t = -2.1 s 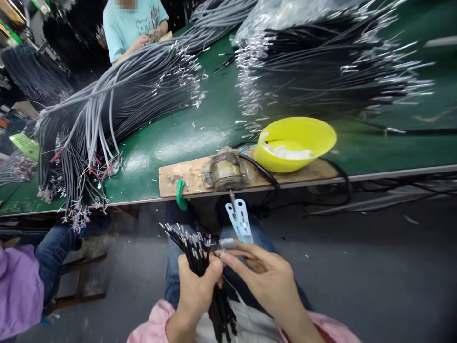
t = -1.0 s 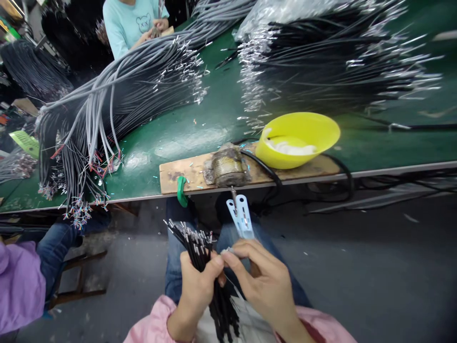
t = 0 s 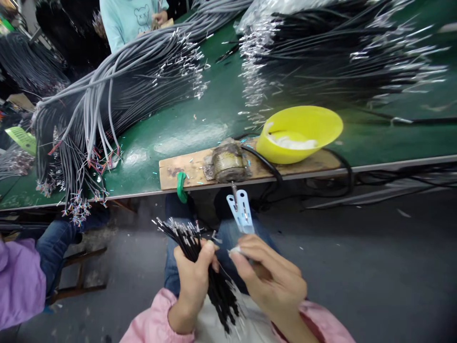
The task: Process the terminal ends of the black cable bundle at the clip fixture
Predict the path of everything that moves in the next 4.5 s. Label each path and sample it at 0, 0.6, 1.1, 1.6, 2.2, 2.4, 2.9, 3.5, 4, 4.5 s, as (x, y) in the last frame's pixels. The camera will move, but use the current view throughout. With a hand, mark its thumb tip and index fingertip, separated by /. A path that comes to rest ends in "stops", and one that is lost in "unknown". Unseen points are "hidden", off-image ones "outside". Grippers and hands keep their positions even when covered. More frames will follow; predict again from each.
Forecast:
black cable bundle: (202, 265) (205, 266) (207, 263) (205, 255) (196, 244) (203, 238) (204, 244) (209, 257) (201, 260) (203, 261)
left hand: (217, 238)/(215, 259) (235, 263)/(222, 272) (228, 252)/(223, 265) (235, 250)/(224, 261) (238, 245)/(227, 247) (244, 238)/(231, 244) (241, 248)/(229, 249) (232, 255)/(225, 265) (221, 248)/(213, 258) (224, 245)/(218, 262)
right hand: (229, 246)/(229, 259) (246, 255)/(235, 260) (233, 247)/(243, 248) (242, 247)/(234, 253) (243, 187)/(224, 207) (243, 188)/(222, 202) (242, 203)/(229, 217) (222, 254)/(221, 252) (238, 239)/(240, 257) (229, 242)/(230, 258)

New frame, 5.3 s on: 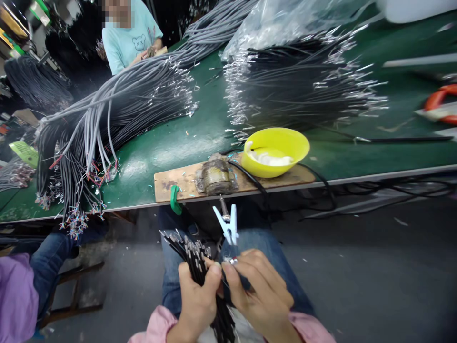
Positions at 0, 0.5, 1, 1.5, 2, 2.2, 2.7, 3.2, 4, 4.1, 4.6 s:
black cable bundle: (201, 275) (198, 275) (199, 275) (190, 265) (195, 257) (195, 257) (194, 276) (198, 280) (204, 286) (204, 282) (205, 272)
left hand: (217, 262)/(212, 271) (210, 257)/(208, 269) (219, 265)/(218, 281) (220, 256)/(208, 263) (230, 253)/(221, 259) (231, 256)/(221, 259) (219, 276)/(216, 286) unknown
right hand: (227, 260)/(226, 276) (228, 241)/(230, 260) (227, 263)/(228, 280) (234, 208)/(216, 226) (234, 203)/(210, 222) (231, 213)/(215, 230) (223, 258)/(219, 270) (220, 283)/(227, 304) (218, 268)/(218, 272) (216, 263)/(219, 277) (227, 249)/(233, 269)

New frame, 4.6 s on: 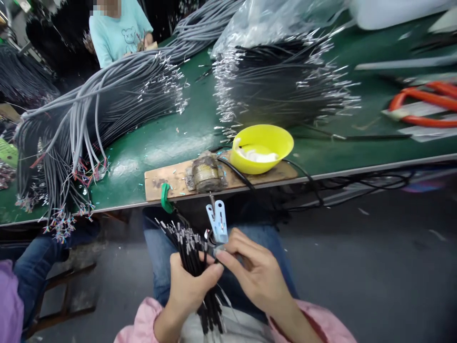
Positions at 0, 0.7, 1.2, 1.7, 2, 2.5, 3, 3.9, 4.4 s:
black cable bundle: (195, 270) (193, 260) (192, 261) (184, 262) (188, 252) (188, 261) (194, 264) (195, 270) (196, 266)
left hand: (219, 264)/(211, 264) (216, 256)/(210, 269) (219, 259)/(212, 262) (220, 263)/(212, 265) (221, 250)/(215, 256) (217, 260)/(213, 253) (218, 261)/(209, 261) (209, 259)/(206, 263) (210, 255)/(209, 269)
right hand: (216, 246)/(222, 266) (216, 243)/(219, 250) (222, 246)/(217, 257) (219, 202)/(210, 223) (217, 200)/(202, 217) (223, 225)/(223, 240) (215, 243)/(226, 264) (216, 245)/(218, 267) (216, 244)/(213, 266)

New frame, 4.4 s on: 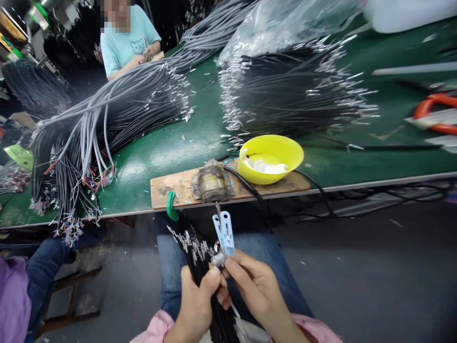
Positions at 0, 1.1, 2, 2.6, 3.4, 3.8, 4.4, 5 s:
black cable bundle: (203, 277) (202, 281) (203, 284) (189, 268) (198, 281) (200, 288) (194, 296) (195, 298)
left hand: (217, 267)/(216, 281) (219, 270)/(215, 281) (233, 283)/(228, 289) (226, 269)/(218, 268) (223, 272)/(219, 265) (225, 281)/(219, 278) (214, 285)/(207, 297) (211, 289)/(206, 304)
right hand: (223, 256)/(221, 279) (224, 259)/(217, 266) (243, 277)/(235, 284) (223, 212)/(213, 228) (228, 253)/(232, 265) (222, 265)/(222, 283) (217, 276)/(224, 302) (214, 275)/(212, 281)

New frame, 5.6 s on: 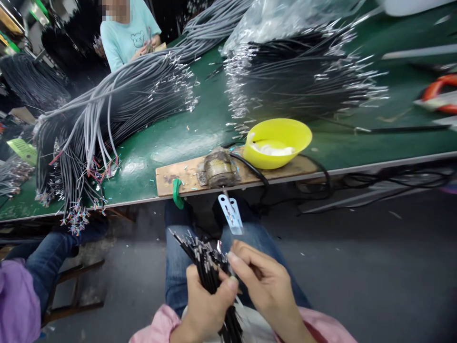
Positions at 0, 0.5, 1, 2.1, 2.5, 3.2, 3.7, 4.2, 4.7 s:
black cable bundle: (211, 278) (207, 278) (207, 276) (204, 260) (205, 260) (199, 257) (201, 265) stops
left hand: (233, 275)/(221, 287) (223, 261)/(218, 278) (224, 261)/(219, 276) (229, 251)/(214, 266) (242, 284)/(223, 282) (237, 269)/(223, 284) (245, 291)/(225, 299) (223, 256)/(221, 273) (222, 260)/(219, 270)
right hand: (226, 251)/(246, 287) (230, 253)/(236, 283) (235, 254)/(225, 257) (237, 243)/(233, 247) (228, 257)/(247, 274) (227, 250)/(234, 266) (236, 271)/(230, 272) (232, 249)/(231, 269) (239, 249)/(233, 266)

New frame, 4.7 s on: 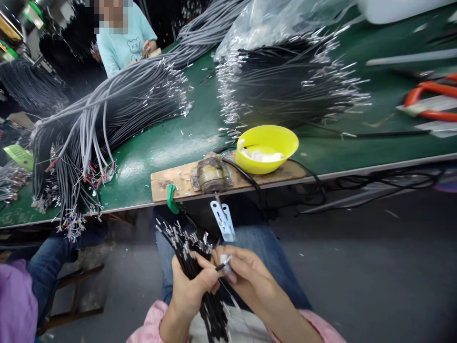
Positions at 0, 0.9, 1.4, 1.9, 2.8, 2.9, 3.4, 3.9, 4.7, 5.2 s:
black cable bundle: (196, 273) (199, 280) (199, 277) (196, 277) (196, 279) (195, 277) (197, 272) (195, 267) (188, 257) (195, 262)
left hand: (215, 268)/(214, 277) (216, 268)/(216, 274) (215, 261)/(216, 272) (213, 260)/(214, 271) (213, 257)/(210, 281) (215, 260)/(209, 285) (221, 262)/(214, 281) (224, 269)/(214, 266) (211, 250)/(208, 264) (210, 254)/(213, 269)
right hand: (231, 256)/(226, 273) (229, 259)/(229, 272) (230, 255)/(227, 263) (228, 255)/(226, 262) (217, 262)/(215, 264) (220, 261)/(219, 271) (228, 251)/(228, 256) (228, 245)/(224, 254) (230, 246)/(209, 244) (223, 249)/(217, 253)

